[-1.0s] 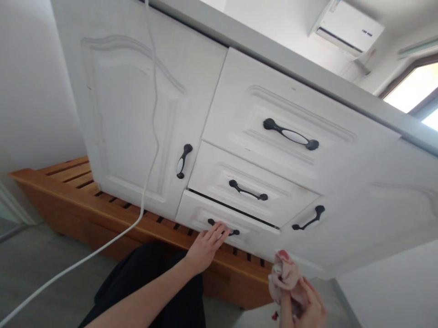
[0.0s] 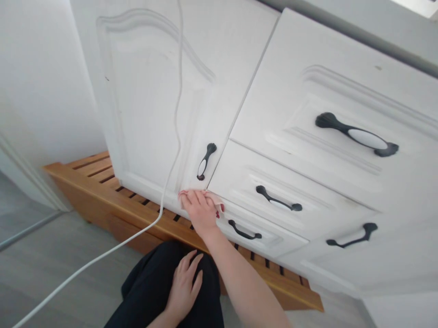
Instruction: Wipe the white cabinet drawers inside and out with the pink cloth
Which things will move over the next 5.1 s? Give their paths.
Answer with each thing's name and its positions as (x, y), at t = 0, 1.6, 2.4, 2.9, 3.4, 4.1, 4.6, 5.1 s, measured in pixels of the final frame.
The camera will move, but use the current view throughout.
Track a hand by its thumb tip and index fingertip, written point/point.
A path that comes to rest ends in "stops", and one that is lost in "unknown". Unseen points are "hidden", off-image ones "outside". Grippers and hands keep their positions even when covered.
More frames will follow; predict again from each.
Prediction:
pink cloth: (205, 200) hidden (209, 219) (232, 236) (282, 254) (201, 217) (275, 256) outside
left hand: (199, 272)/(202, 257) (198, 274)/(203, 258) (197, 272)/(201, 257) (196, 272)/(201, 257) (197, 273)/(202, 258) (196, 272)/(201, 258) (198, 273)/(202, 258) (209, 289)/(212, 269)

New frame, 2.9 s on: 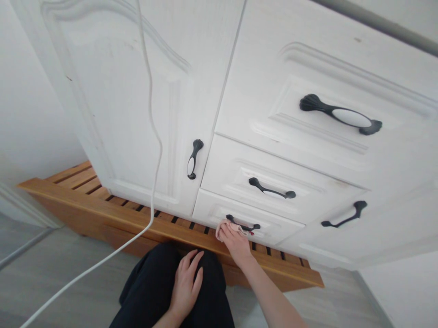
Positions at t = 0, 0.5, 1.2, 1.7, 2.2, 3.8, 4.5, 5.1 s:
pink cloth: (231, 230) (281, 240) (199, 215) (275, 243) (297, 309) outside outside outside
left hand: (200, 269)/(202, 254) (200, 270)/(204, 255) (199, 269)/(203, 255) (201, 270)/(204, 255) (214, 283)/(215, 264) outside outside outside
right hand: (225, 234)/(219, 231) (272, 246)/(266, 245) (191, 224)/(185, 218) (271, 249)/(264, 247) (304, 316)/(307, 301) outside outside outside/(292, 317)

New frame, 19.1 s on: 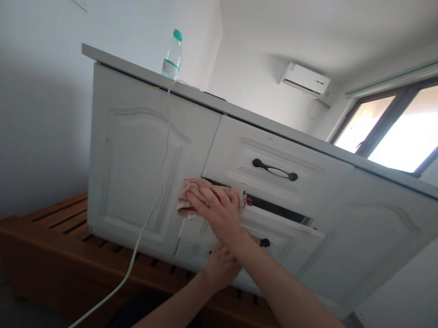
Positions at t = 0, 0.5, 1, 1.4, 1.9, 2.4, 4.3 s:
pink cloth: (209, 197) (208, 199) (211, 189) (267, 213) (286, 243) (219, 186) (274, 252)
white drawer with black handle: (246, 237) (247, 218) stops
left hand: (245, 253)/(257, 243) (196, 295)/(213, 272) (168, 310)/(173, 301) (167, 313)/(171, 303) (169, 315)/(173, 304) (169, 314)/(172, 303) (174, 314)/(177, 296)
right hand: (200, 207)/(188, 194) (198, 207)/(191, 198) (204, 197)/(193, 190) (266, 219)/(252, 216) (281, 250)/(270, 242) (216, 195)/(214, 180) (273, 258)/(264, 246)

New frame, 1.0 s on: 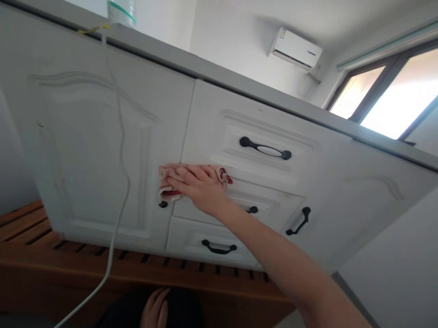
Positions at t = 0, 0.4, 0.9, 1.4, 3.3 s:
pink cloth: (192, 179) (259, 198) (279, 224) (201, 173) (267, 234)
right hand: (184, 188)/(169, 182) (257, 204)/(243, 202) (274, 231)/(262, 225) (199, 184)/(193, 167) (266, 239)/(257, 229)

